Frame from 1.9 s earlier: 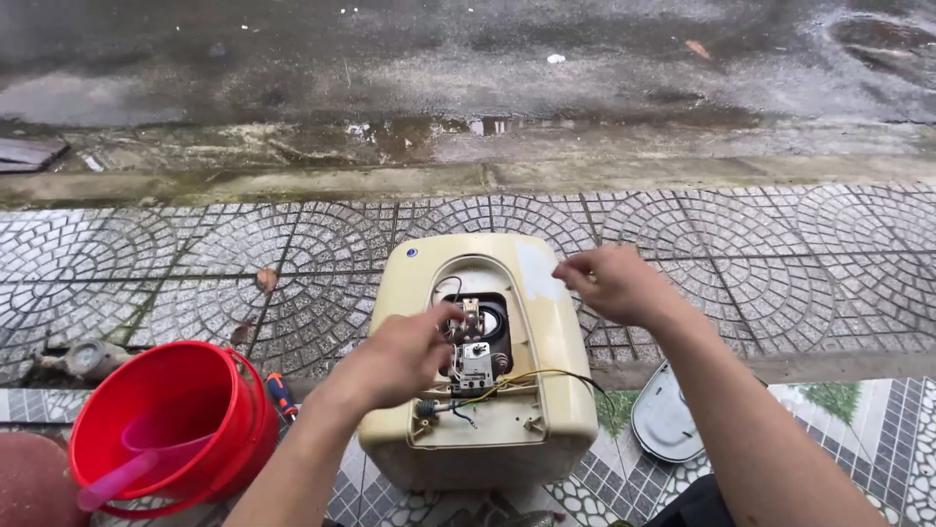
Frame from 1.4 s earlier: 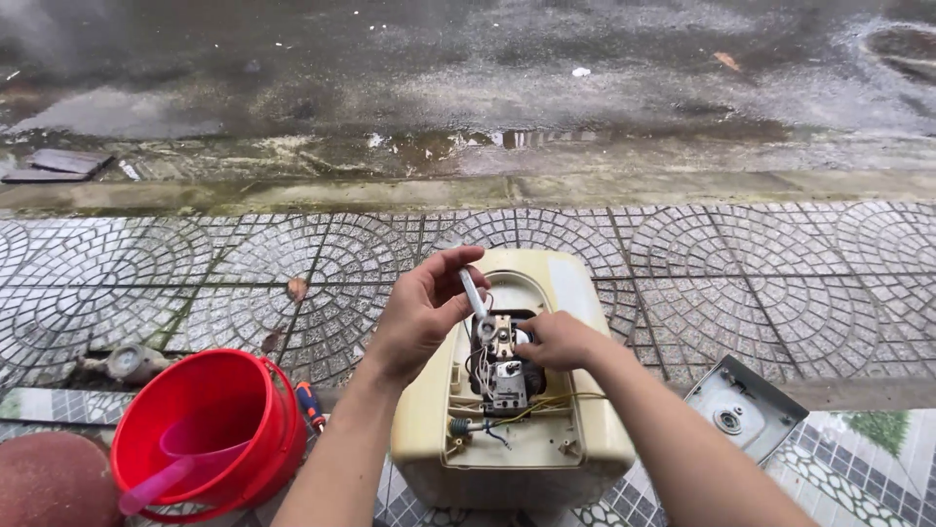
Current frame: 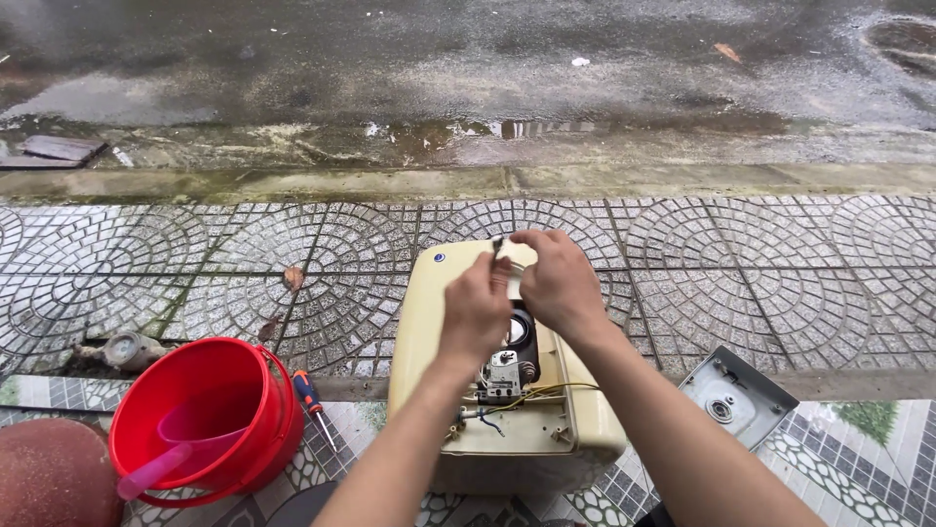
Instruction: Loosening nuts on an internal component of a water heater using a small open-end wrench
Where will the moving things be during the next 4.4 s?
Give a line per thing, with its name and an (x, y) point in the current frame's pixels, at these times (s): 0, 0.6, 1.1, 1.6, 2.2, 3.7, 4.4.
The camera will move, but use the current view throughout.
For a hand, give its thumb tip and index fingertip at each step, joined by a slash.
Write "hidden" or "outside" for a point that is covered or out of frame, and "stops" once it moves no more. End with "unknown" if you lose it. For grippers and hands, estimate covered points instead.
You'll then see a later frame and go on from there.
small silver wrench: (496, 259) (448, 254) (490, 285) (487, 289) (486, 289) (493, 289) (508, 286)
left hand: (505, 252)/(507, 275) (457, 254)/(464, 270) (496, 284)/(487, 273) (492, 288)/(483, 279) (489, 283)/(481, 276) (501, 278)/(495, 273) (518, 293)/(507, 279)
right hand: (538, 267)/(513, 239) (556, 309)/(554, 285) (494, 346)/(508, 305) (495, 337)/(505, 305) (494, 335)/(494, 314) (507, 338)/(507, 322) (500, 323)/(497, 312)

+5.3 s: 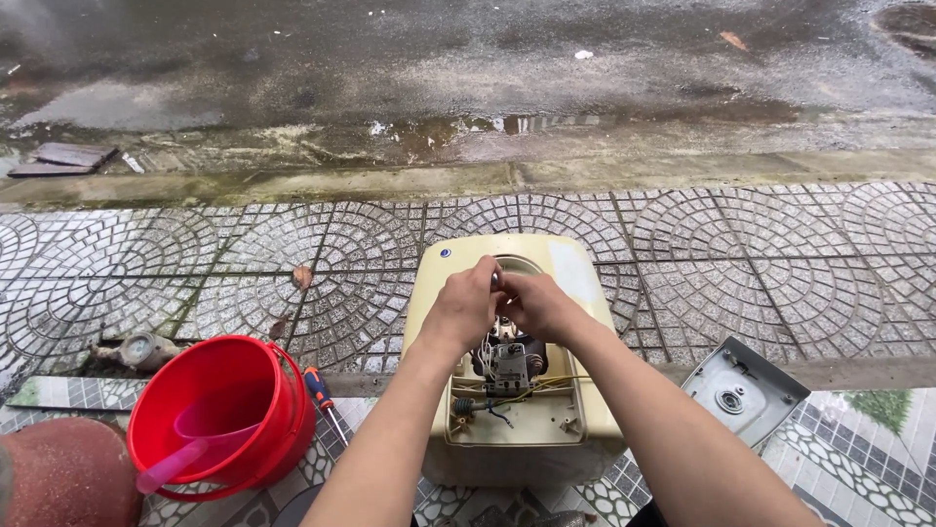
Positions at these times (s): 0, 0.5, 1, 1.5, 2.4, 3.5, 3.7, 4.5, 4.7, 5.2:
left hand: (498, 296)/(494, 286) (500, 288)/(506, 282) (488, 292)/(506, 284) (496, 290)/(498, 282) (490, 276)/(490, 271) (500, 285)/(500, 275) (504, 293)/(507, 278) (503, 276)/(494, 266) (502, 282)/(493, 272) (508, 286)/(499, 276)
right hand: (497, 305)/(496, 300) (503, 306)/(506, 299) (503, 303)/(507, 301) (506, 306)/(505, 304) (504, 333)/(503, 319) (523, 332)/(515, 302) (516, 340)/(507, 308) (508, 323)/(507, 313) (509, 317)/(509, 314) (534, 313)/(525, 304)

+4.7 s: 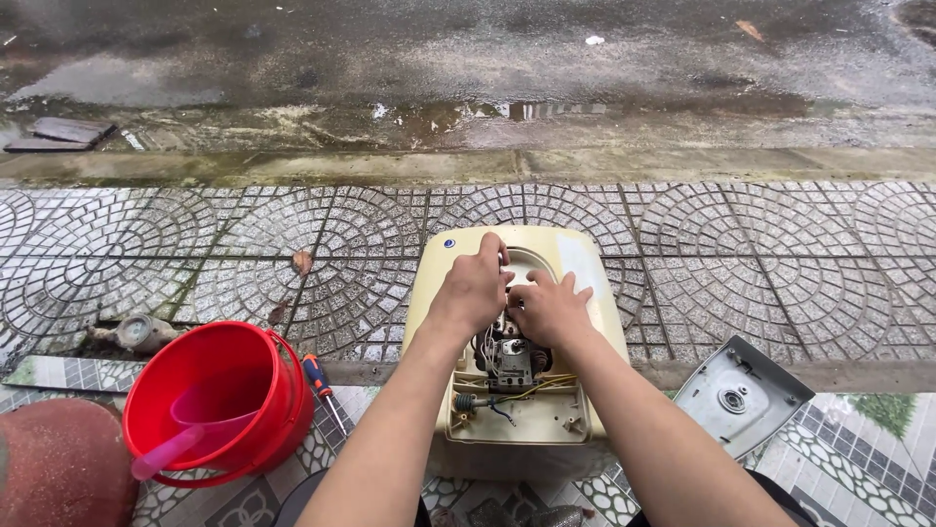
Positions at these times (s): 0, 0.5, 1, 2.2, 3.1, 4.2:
right hand: (513, 311)/(514, 308) (539, 308)/(530, 299) (531, 328)/(518, 306) (534, 327)/(520, 311) (534, 328)/(522, 314) (524, 317)/(515, 304)

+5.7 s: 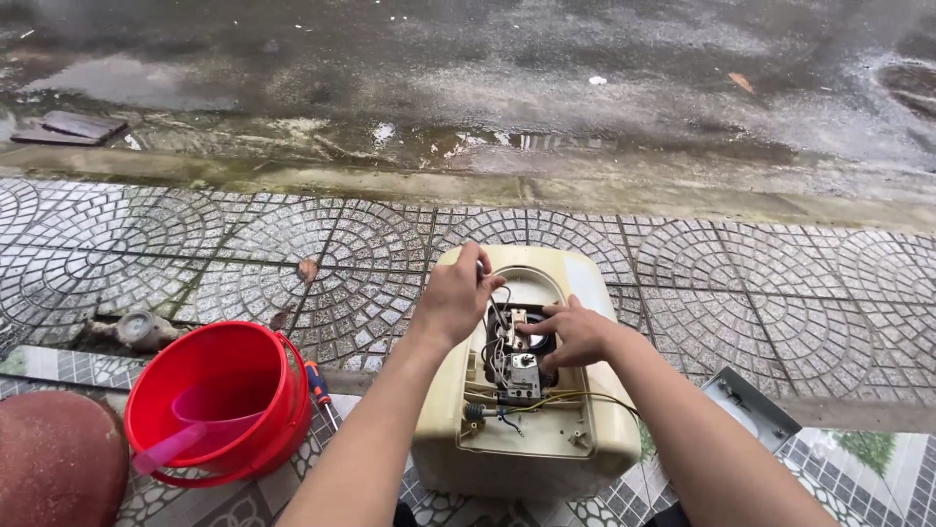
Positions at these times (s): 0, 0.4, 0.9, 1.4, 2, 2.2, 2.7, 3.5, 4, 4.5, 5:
small silver wrench: (490, 293) (514, 298) (528, 301) (528, 295) (531, 297) (530, 300) (512, 291) (519, 298) (516, 297) (508, 295) (518, 295)
left hand: (506, 280)/(485, 275) (527, 291)/(517, 284) (531, 302)/(525, 283) (531, 289)/(522, 275) (534, 298)/(532, 282) (535, 302)/(534, 287) (518, 286)/(508, 269) (527, 296)/(519, 280) (522, 292)/(511, 275) (514, 290)/(503, 274) (523, 296)/(514, 278)
right hand: (543, 368)/(519, 331) (519, 349)/(520, 318) (521, 347)/(524, 314) (526, 346)/(527, 315) (523, 346)/(526, 314) (522, 346)/(525, 315) (541, 368)/(516, 327) (536, 373)/(522, 326) (518, 335)/(516, 325) (519, 328)/(520, 327) (541, 340)/(533, 322)

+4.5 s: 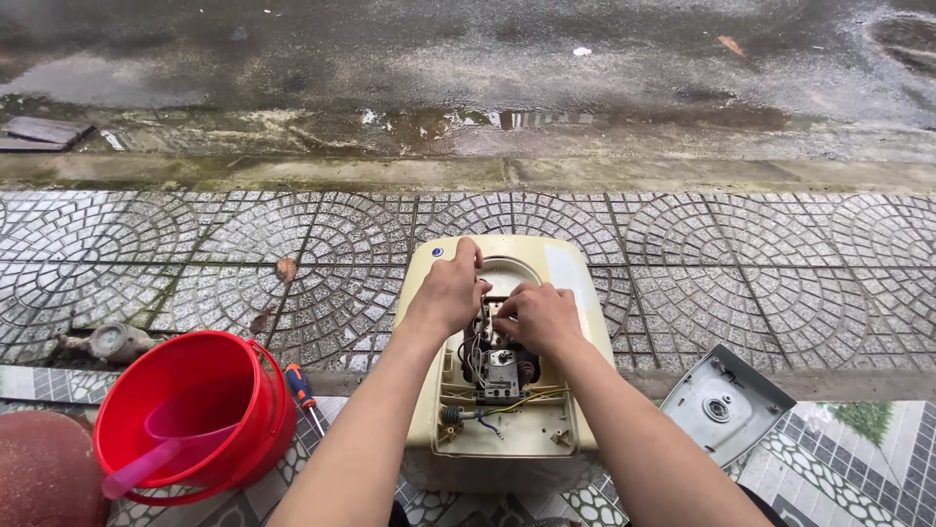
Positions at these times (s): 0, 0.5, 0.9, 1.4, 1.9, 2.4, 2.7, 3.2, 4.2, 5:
small silver wrench: (481, 291) (492, 290) (491, 289) (492, 289) (489, 285) (495, 289) (498, 289) (465, 279) (487, 287) (483, 288)
left hand: (487, 286)/(475, 269) (498, 291)/(487, 273) (500, 288)/(489, 271) (498, 288)/(489, 271) (499, 285)/(486, 268) (499, 284)/(487, 267) (502, 287)/(500, 271) (470, 270)/(458, 255) (498, 288)/(482, 270) (493, 292)/(484, 276)
right hand: (498, 323)/(499, 321) (522, 334)/(513, 315) (521, 333)/(514, 315) (523, 333)/(514, 321) (519, 334)/(512, 327) (518, 334)/(511, 323) (516, 335)/(509, 321) (507, 338)/(497, 327) (522, 333)/(509, 307) (503, 326)/(497, 314)

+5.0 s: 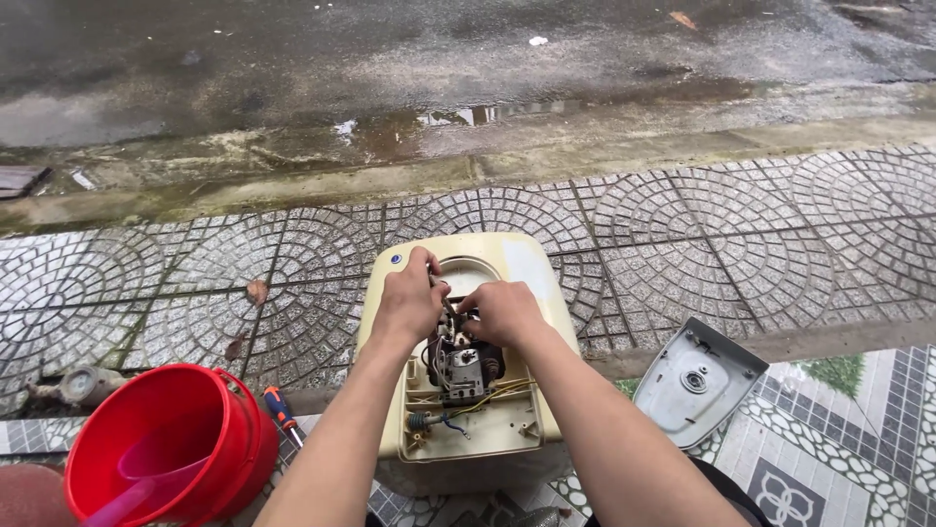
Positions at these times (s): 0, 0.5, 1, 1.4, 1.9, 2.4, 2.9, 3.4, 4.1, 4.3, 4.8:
small silver wrench: (437, 290) (415, 283) (431, 283) (452, 287) (463, 291) (440, 288) (426, 277) (417, 285) (420, 286) (428, 285) (453, 291)
left hand: (448, 292)/(436, 278) (423, 277)/(403, 264) (445, 284)/(428, 271) (460, 284)/(441, 271) (468, 285)/(460, 275) (445, 279)/(434, 271) (428, 260)/(415, 251) (417, 273)/(410, 266) (421, 278)/(415, 272) (428, 276)/(423, 270) (452, 288)/(445, 271)
right hand: (467, 324)/(461, 313) (463, 323)/(458, 323) (470, 323)/(465, 309) (476, 328)/(471, 310) (473, 329)/(471, 313) (465, 326)/(462, 322) (465, 335)/(458, 327) (459, 326)/(453, 324) (460, 323)/(462, 323) (468, 310)/(466, 305) (485, 317)/(482, 295)

